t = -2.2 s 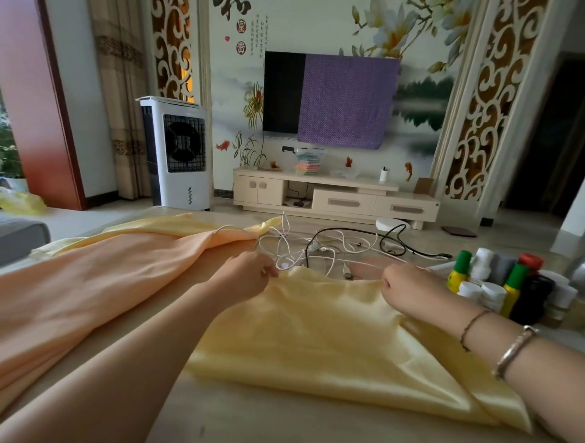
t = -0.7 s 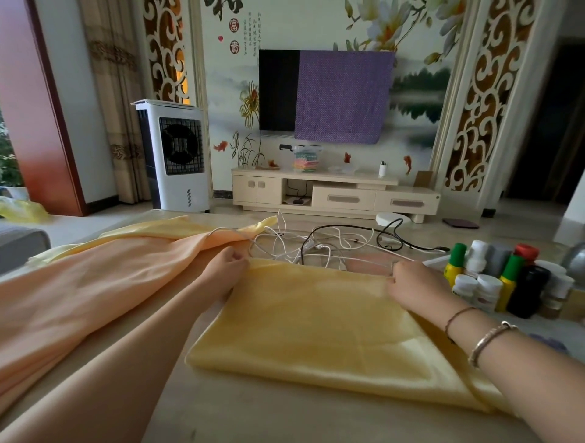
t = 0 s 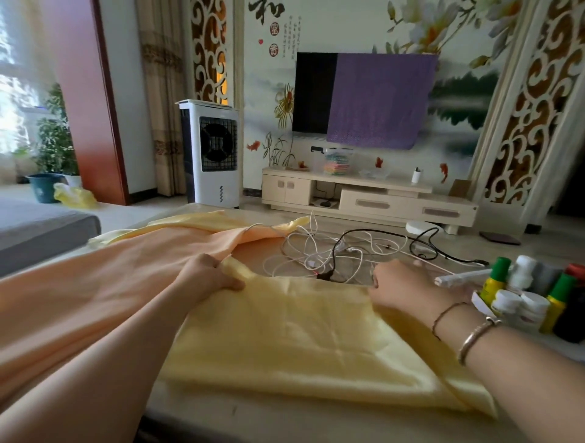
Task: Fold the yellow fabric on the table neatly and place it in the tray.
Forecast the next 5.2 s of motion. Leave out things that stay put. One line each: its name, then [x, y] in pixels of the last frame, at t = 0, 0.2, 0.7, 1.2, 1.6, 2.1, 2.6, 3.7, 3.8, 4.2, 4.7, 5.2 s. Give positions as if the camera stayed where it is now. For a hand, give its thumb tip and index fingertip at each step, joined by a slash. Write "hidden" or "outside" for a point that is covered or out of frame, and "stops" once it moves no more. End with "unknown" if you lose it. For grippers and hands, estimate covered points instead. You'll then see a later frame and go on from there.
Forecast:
yellow satin cloth: [315, 338] [317, 338] [333, 347] [328, 356] [309, 336] [307, 338] [312, 334] [363, 348] [359, 349] [355, 341] [344, 357] [322, 340]
left hand: [245, 286]/[226, 275] [246, 282]/[227, 269] [323, 295]/[322, 287] [355, 292]/[367, 285] [416, 326]/[406, 307] [417, 321]/[411, 306] [414, 322]/[405, 298] [393, 385]/[383, 357] [366, 423]/[357, 374] [256, 352]/[296, 353] [256, 318]/[248, 324] [289, 306]/[308, 295]
right hand: [373, 281]/[383, 291] [376, 285]/[384, 288] [401, 287]/[405, 287] [420, 296]/[436, 295] [464, 289]/[452, 278] [448, 340]/[453, 316] [461, 309]/[487, 307] [450, 430]/[427, 374] [461, 414]/[425, 375] [477, 368]/[465, 381] [436, 330]/[433, 338] [421, 325]/[423, 327]

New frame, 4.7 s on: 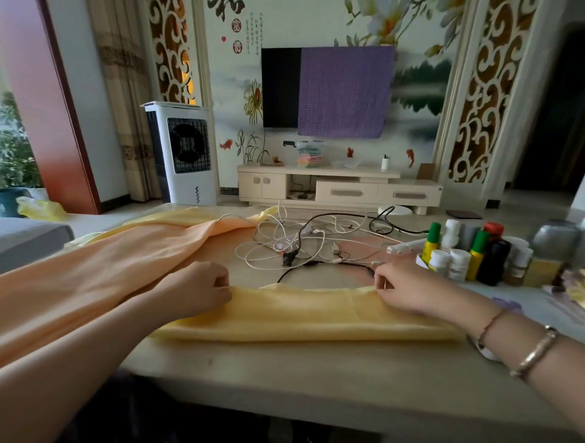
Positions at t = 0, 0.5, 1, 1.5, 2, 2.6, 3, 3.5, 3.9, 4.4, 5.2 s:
yellow satin cloth: [306, 315] [290, 307] [278, 300] [266, 302] [285, 305] [270, 315] [252, 309] [247, 307] [286, 303] [311, 309] [327, 307]
left hand: [228, 291]/[222, 296] [256, 278]/[273, 267] [355, 314]/[347, 286] [364, 325]/[344, 286] [295, 241]/[298, 272] [281, 298]/[277, 271] [207, 292]/[192, 279] [221, 276]/[211, 269] [282, 254]/[282, 256] [305, 268]/[314, 267] [329, 310]/[330, 280]
right hand: [379, 284]/[376, 290] [371, 284]/[372, 285] [369, 292]/[385, 287] [343, 261]/[347, 273] [319, 250]/[310, 282] [284, 290]/[277, 280] [267, 307]/[266, 275] [261, 317]/[261, 277] [296, 272]/[288, 264] [325, 274]/[331, 256] [335, 283]/[350, 268]

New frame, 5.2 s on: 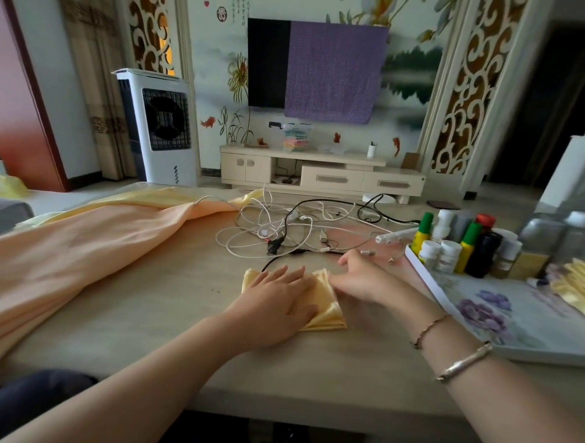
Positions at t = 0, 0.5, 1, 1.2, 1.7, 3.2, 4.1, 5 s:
yellow satin cloth: [315, 300] [376, 258] outside outside outside hidden hidden hidden
yellow satin cloth: [142, 196] [142, 196] [142, 196] [142, 196] [142, 196] [142, 196] [159, 187] [307, 270]
left hand: [319, 304]/[319, 271] [381, 281]/[385, 240] [579, 248]/[575, 256] outside outside [115, 226]/[120, 217] [156, 185]/[166, 183] [286, 276]/[276, 254]
right hand: [325, 274]/[341, 258] [363, 228]/[363, 229] outside outside outside [193, 246]/[191, 234] [200, 234]/[195, 224] [333, 212]/[339, 215]

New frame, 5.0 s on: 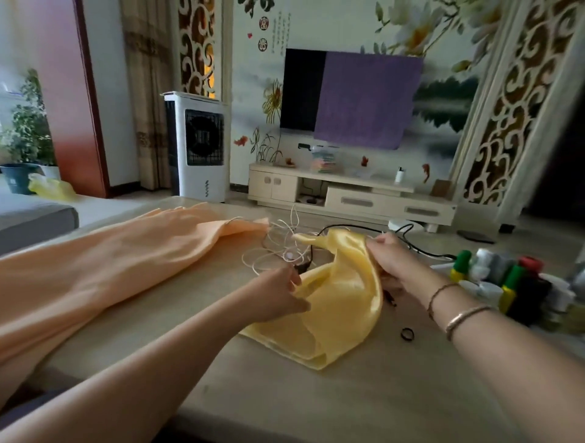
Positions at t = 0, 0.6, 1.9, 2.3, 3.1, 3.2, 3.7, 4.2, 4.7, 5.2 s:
yellow satin cloth: [334, 301] [314, 325] [425, 351] [377, 293] [329, 203] [320, 190] [323, 259] [343, 338] [333, 315] [322, 320]
left hand: [312, 306]/[303, 281] [306, 301]/[318, 308] [311, 255]/[309, 251] [323, 240]/[316, 228] [249, 140]/[267, 125] [241, 136]/[264, 116] [222, 238]/[224, 250] [222, 329]/[208, 310] [266, 264]/[258, 266] [263, 268]/[263, 265]
right hand: [362, 243]/[368, 246] [318, 323]/[326, 315] [314, 330]/[345, 287] [433, 304]/[429, 311] [396, 150]/[385, 136] [409, 162]/[391, 138] [448, 255]/[422, 238] [440, 329]/[421, 339] [411, 281]/[404, 275] [356, 265]/[357, 247]

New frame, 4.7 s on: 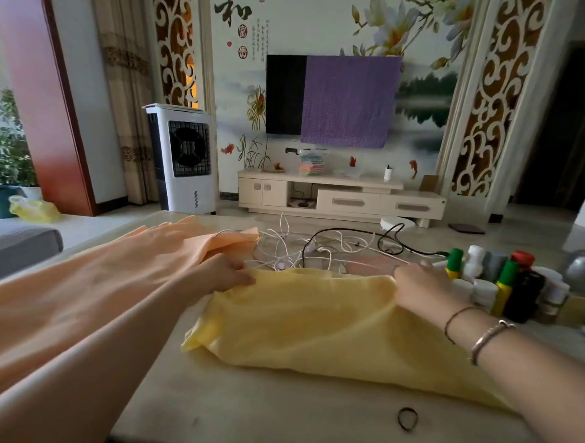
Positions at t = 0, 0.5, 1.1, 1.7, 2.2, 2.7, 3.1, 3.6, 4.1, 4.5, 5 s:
yellow satin cloth: [329, 324] [317, 329] [294, 331] [301, 329] [295, 329] [279, 324] [278, 323] [287, 333] [317, 330] stops
left hand: [256, 278]/[247, 281] [253, 283]/[253, 279] [236, 260]/[233, 260] [226, 263]/[215, 275] [181, 334]/[182, 325] [161, 309]/[159, 317] [190, 290]/[178, 294] [221, 267]/[224, 269] [295, 284]/[290, 262] [289, 276]/[296, 260] [280, 276]/[286, 262]
right hand: [404, 284]/[396, 278] [348, 272]/[348, 254] [260, 255]/[261, 258] [241, 282]/[242, 277] [260, 266]/[255, 265] [253, 267]/[251, 264] [243, 266]/[244, 267] [268, 265]/[266, 262] [399, 299]/[393, 287] [369, 294]/[374, 285] [371, 284]/[372, 283]

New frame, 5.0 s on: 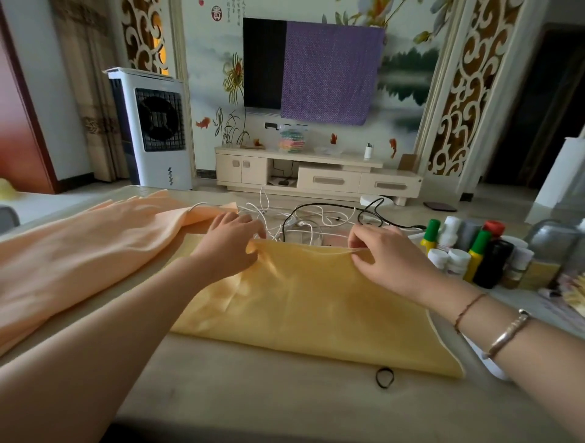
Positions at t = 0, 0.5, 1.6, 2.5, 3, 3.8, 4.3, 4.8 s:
yellow satin cloth: [302, 301] [283, 319] [315, 328] [270, 317] [244, 316] [223, 305] [279, 313] [295, 315]
left hand: [259, 249]/[266, 235] [211, 296]/[226, 291] [312, 319]/[323, 313] [281, 282]/[290, 286] [242, 293]/[237, 275] [164, 283]/[142, 273] [277, 278]/[263, 249] [287, 306]/[294, 290]
right hand: [352, 254]/[353, 252] [373, 333]/[373, 331] [396, 308]/[394, 298] [297, 261]/[293, 268] [267, 279]/[257, 275] [230, 321]/[236, 281] [320, 238]/[306, 251] [315, 274]/[323, 255]

